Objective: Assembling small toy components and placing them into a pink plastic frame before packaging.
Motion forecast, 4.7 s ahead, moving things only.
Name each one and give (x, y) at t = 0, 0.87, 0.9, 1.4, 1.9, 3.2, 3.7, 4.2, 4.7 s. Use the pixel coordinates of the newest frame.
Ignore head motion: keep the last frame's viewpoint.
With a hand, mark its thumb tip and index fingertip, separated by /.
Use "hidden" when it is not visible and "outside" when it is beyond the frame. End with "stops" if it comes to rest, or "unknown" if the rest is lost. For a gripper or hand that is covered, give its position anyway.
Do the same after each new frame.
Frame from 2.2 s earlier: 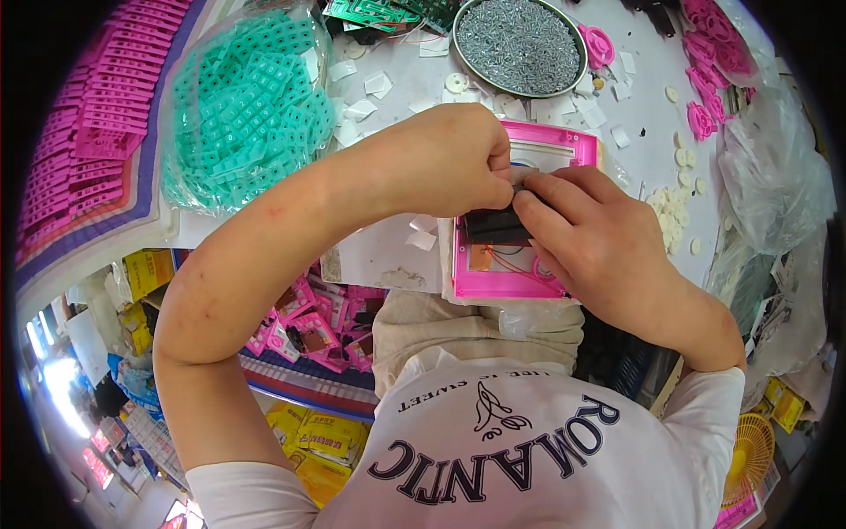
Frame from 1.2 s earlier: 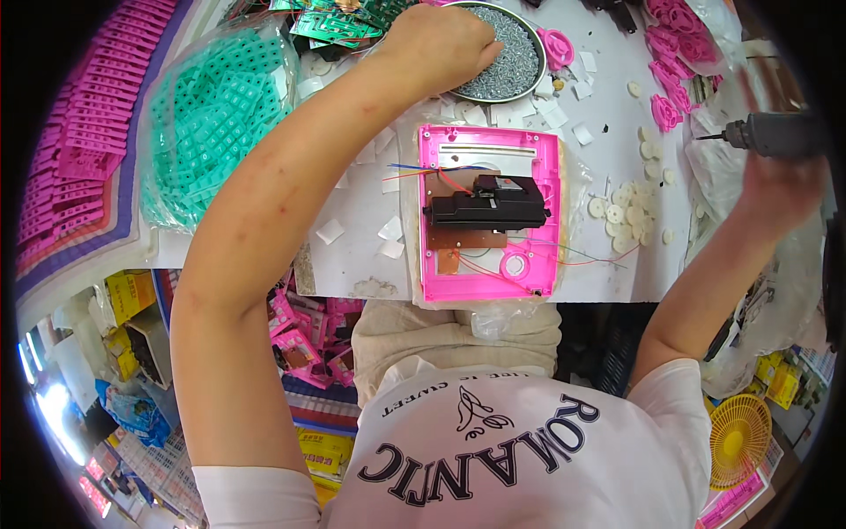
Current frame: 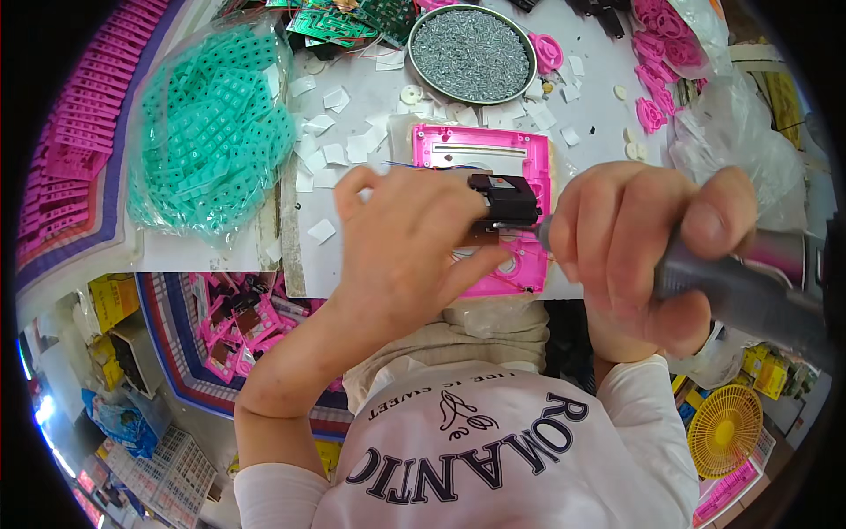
black plastic mechanism: (494, 202) (483, 213) (483, 213) (477, 210) (484, 196) (482, 149) (482, 149) (482, 149) (497, 148)
grey electric screwdriver: (727, 275) (684, 250) (684, 254) (677, 285) (689, 12) (689, 12) (699, 66) (760, 237) (760, 204)
left hand: (481, 247)/(477, 215) (464, 242)/(459, 195) (465, 242)/(461, 196) (466, 241)/(460, 201) (471, 232)/(441, 163) (473, 65)/(462, 59) (488, 70)/(474, 68) (515, 229)/(523, 217) (504, 190)/(509, 166)
right hand: (692, 364)/(708, 221) (538, 275)/(547, 149) (534, 285)/(545, 159) (482, 315)/(504, 127) (518, 216)/(501, 162) (593, 100)/(577, 55) (698, 71)/outside (753, 294)/(791, 187) (675, 158)/(718, 97)

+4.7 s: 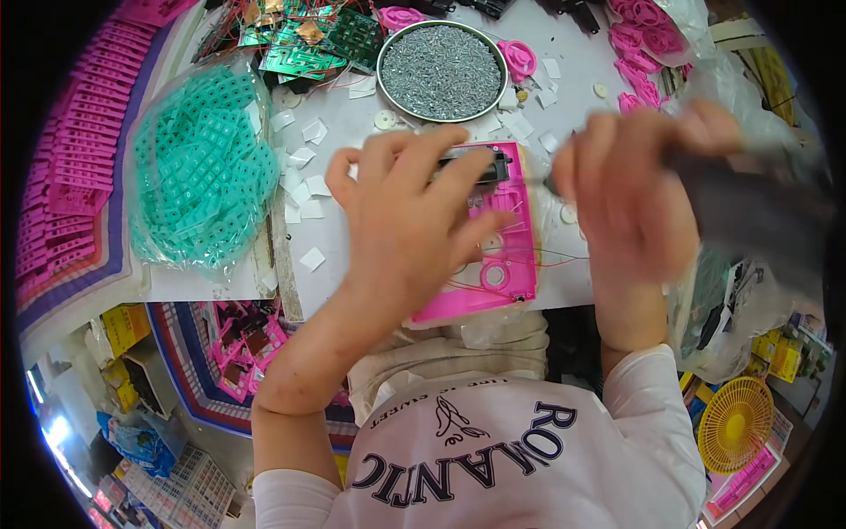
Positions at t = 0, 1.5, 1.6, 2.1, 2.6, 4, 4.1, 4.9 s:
grey electric screwdriver: (730, 209) hidden (703, 33) stops
pink toy frame with keypad grid: hidden hidden hidden hidden hidden (410, 179) (396, 189) (438, 204)
white printed face panel: hidden hidden hidden hidden hidden (395, 232) (381, 245) (415, 243)
left hand: (479, 208)/(480, 185) (479, 316)/(484, 256) (482, 315)/(485, 253) (107, 122)/(81, 141) (74, 203)/(71, 211) (308, 281)/(334, 210) (284, 270)/(312, 205) (414, 254)/(295, 169)
right hand: (630, 167)/(672, 88) (499, 231)/(494, 221) (499, 229)/(495, 216) (612, 203)/(611, 182) (681, 236)/(684, 227) (450, 356)/(430, 309) (491, 289)/(536, 171) (481, 246)/(458, 173)

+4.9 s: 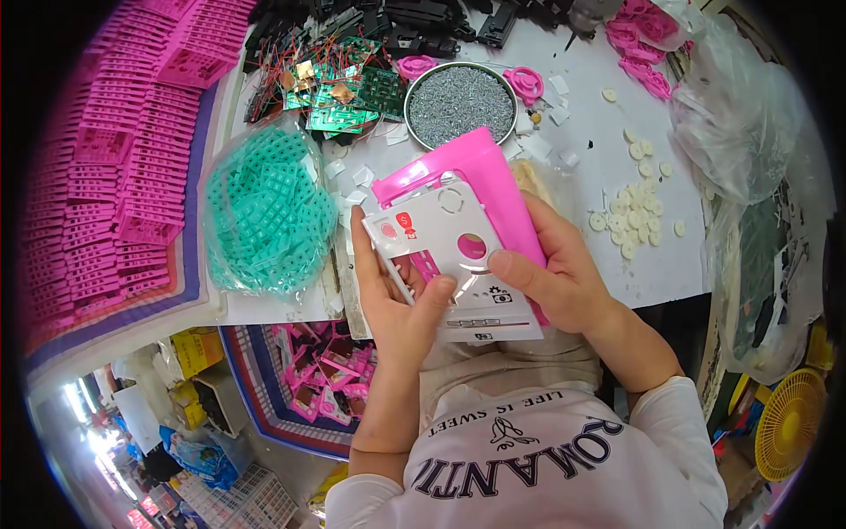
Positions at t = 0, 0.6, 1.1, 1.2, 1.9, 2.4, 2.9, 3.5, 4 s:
pink toy frame with keypad grid: (463, 227) (457, 238) (435, 222) (429, 224) (442, 216) (450, 214) (492, 248) stops
white printed face panel: (447, 262) (441, 270) (422, 250) (416, 254) (438, 229) (451, 226) hidden hidden hidden
left hand: (449, 271)/(348, 210) (440, 278)/(357, 223) (406, 252)/(359, 216) (376, 253)/(356, 222) (349, 262)/(396, 259) (331, 214)/(342, 192) (469, 342)/(475, 320) (477, 338)/(490, 275) (474, 332)/(488, 278)
right hand: (492, 258)/(474, 200) (485, 277)/(465, 225) (485, 287)/(466, 225) (496, 311)/(476, 240) (512, 299)/(504, 231) (534, 265)/(521, 211) (551, 247)/(525, 209) (536, 276)/(524, 220) (638, 181)/(635, 166)

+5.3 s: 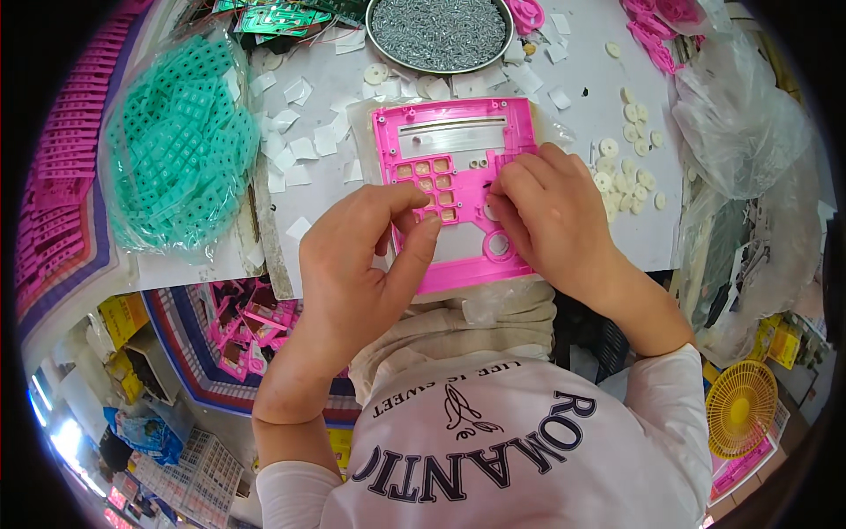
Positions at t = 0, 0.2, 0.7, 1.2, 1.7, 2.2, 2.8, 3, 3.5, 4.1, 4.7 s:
grey electric screwdriver: (626, 19) (626, 19) (626, 19) (682, 32) (734, 270) (709, 237) (776, 247) (778, 194) hidden hidden hidden
teal rubber keypad: hidden hidden hidden hidden hidden hidden hidden (245, 127) (212, 135) (472, 277) (426, 193)
left hand: (428, 223)/(422, 200) (429, 178)/(423, 165) (437, 15)/(421, 13) (450, 19)/(422, 28) (498, 230)/(502, 224) (486, 236)/(486, 215) (277, 132)/(274, 112) (229, 130)/(231, 109) (212, 171)/(188, 182) (417, 314)/(405, 269) (361, 279)/(338, 248)

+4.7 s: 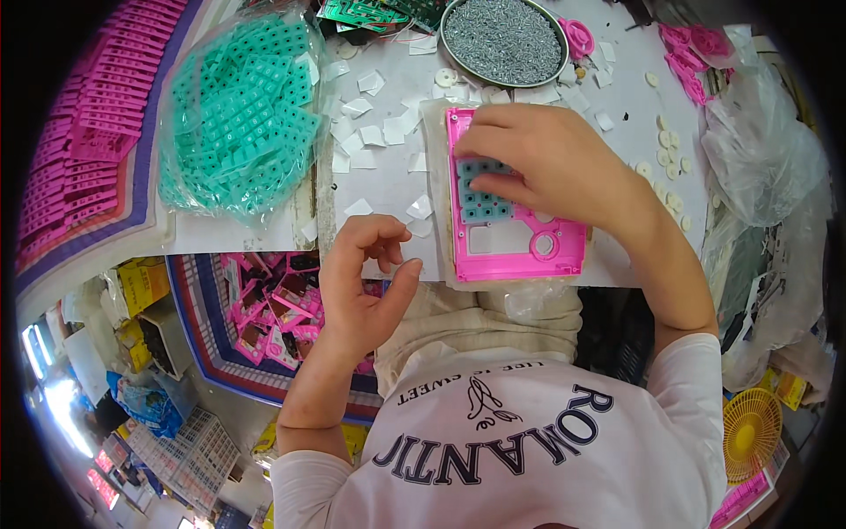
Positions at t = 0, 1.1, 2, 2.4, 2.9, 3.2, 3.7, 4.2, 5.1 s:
brown-backed circuit board with wires: hidden outside (346, 137) (438, 222) (395, 166) (403, 178) (469, 205) (541, 325) (497, 191)
left hand: (413, 263)/(398, 229) outside (119, 137)/(107, 101) (406, 208)/(429, 153) (378, 204)/(402, 170) (404, 206)/(415, 154) (456, 236)/(464, 222) (502, 339)/(512, 320) (456, 348)/(460, 301)
right hand: (484, 185)/(473, 148) (500, 292)/(473, 219) (375, 76)/(387, 75) (473, 121)/(439, 88) (532, 182)/(524, 146) (504, 229)/(445, 209) (540, 189)/(485, 173) (564, 340)/(544, 282) (503, 174)/(493, 146)

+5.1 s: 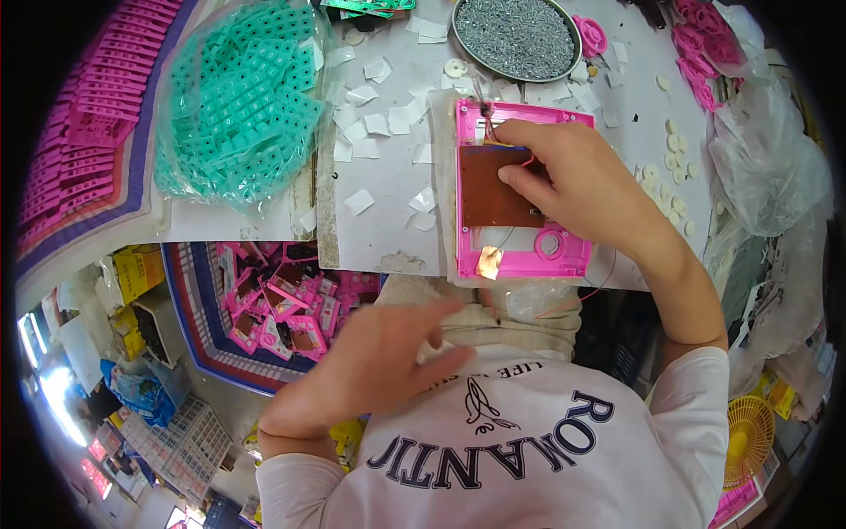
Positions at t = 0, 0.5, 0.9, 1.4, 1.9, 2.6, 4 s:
left hand: (456, 347)/(461, 299) (485, 265)/(483, 205) (491, 283)/(487, 200) (480, 170)/(479, 139) (496, 15)/(479, 11) (503, 205)/(495, 201) (498, 207)/(498, 199)
right hand: (509, 169)/(500, 140) (519, 151)/(519, 111) (510, 255)/(505, 193) (513, 243)/(501, 182) (513, 248)/(496, 188) (811, 209)/(799, 154) (562, 209)/(579, 94)

